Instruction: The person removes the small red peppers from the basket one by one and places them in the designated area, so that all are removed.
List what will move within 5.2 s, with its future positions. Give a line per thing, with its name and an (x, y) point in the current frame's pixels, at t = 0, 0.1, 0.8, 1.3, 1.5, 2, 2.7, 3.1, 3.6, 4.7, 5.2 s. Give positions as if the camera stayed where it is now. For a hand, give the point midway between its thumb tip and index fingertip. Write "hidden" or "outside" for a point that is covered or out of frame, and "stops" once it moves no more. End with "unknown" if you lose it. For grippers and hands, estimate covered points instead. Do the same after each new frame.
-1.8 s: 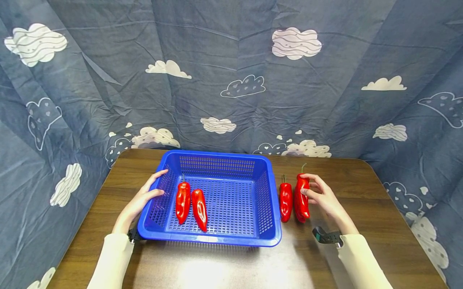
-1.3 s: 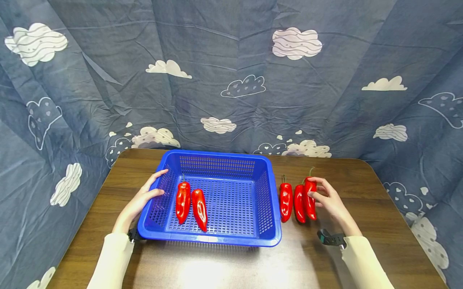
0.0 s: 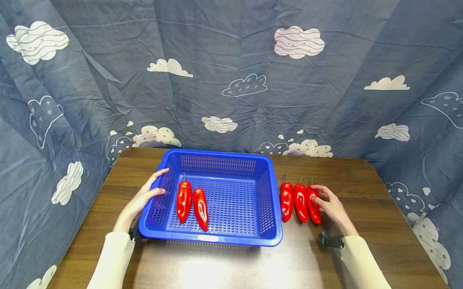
right hand: (317, 192) (318, 192) (322, 184) (315, 178) (310, 176) (291, 171) (258, 171) (243, 175) (228, 183) (207, 199) (205, 202)

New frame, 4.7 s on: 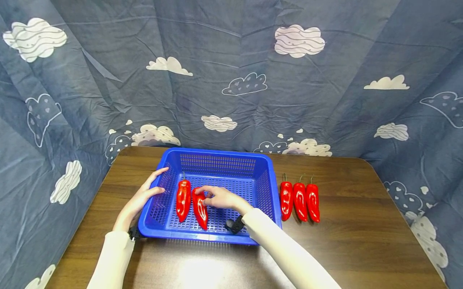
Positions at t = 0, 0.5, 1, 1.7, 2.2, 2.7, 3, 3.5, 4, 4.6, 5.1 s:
red pepper: (200, 208) (200, 207) (203, 205) (206, 198) (215, 190) (227, 186) (234, 184) (247, 183) (260, 181) (274, 181) (283, 183)
right hand: (207, 198) (204, 201) (207, 199) (210, 189) (220, 181) (230, 177) (239, 176) (252, 174) (266, 171) (280, 171) (288, 172)

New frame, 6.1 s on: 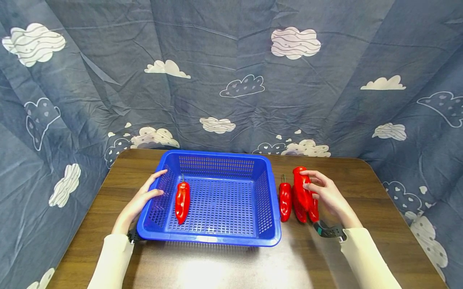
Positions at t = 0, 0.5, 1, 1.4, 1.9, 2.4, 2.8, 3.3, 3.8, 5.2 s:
red pepper: (302, 190) (311, 193) (319, 196) (323, 199) (326, 203) stops
right hand: (307, 178) (315, 181) (323, 185) (328, 188) (331, 192) (333, 194) (336, 190) (331, 183) (312, 177) (253, 174)

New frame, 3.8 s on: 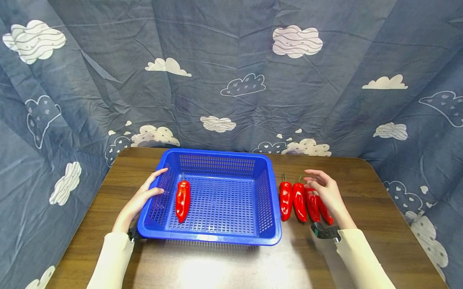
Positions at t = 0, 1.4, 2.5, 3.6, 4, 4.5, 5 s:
red pepper: (183, 201) (183, 201) (183, 201) (183, 201) (182, 201) (186, 203) (196, 204)
right hand: (313, 176) (254, 173) (222, 182) (196, 195) (189, 196) (189, 199) (199, 199)

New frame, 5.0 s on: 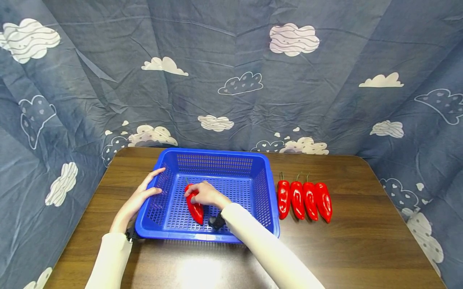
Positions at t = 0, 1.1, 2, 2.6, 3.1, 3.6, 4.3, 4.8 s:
red pepper: (195, 204) (208, 194) (222, 189) (236, 187) (248, 187) (256, 184) (274, 183) (283, 186)
right hand: (197, 199) (209, 190) (224, 181) (238, 179) (250, 178) (259, 174) (276, 173) (286, 175)

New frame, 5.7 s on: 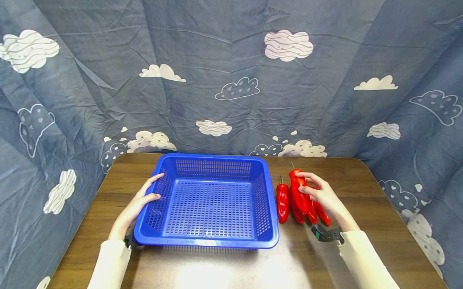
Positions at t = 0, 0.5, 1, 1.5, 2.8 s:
red pepper: (300, 193) (310, 195) (322, 198) (330, 200) (336, 206)
right hand: (304, 180) (313, 181) (325, 184) (332, 187) (339, 195)

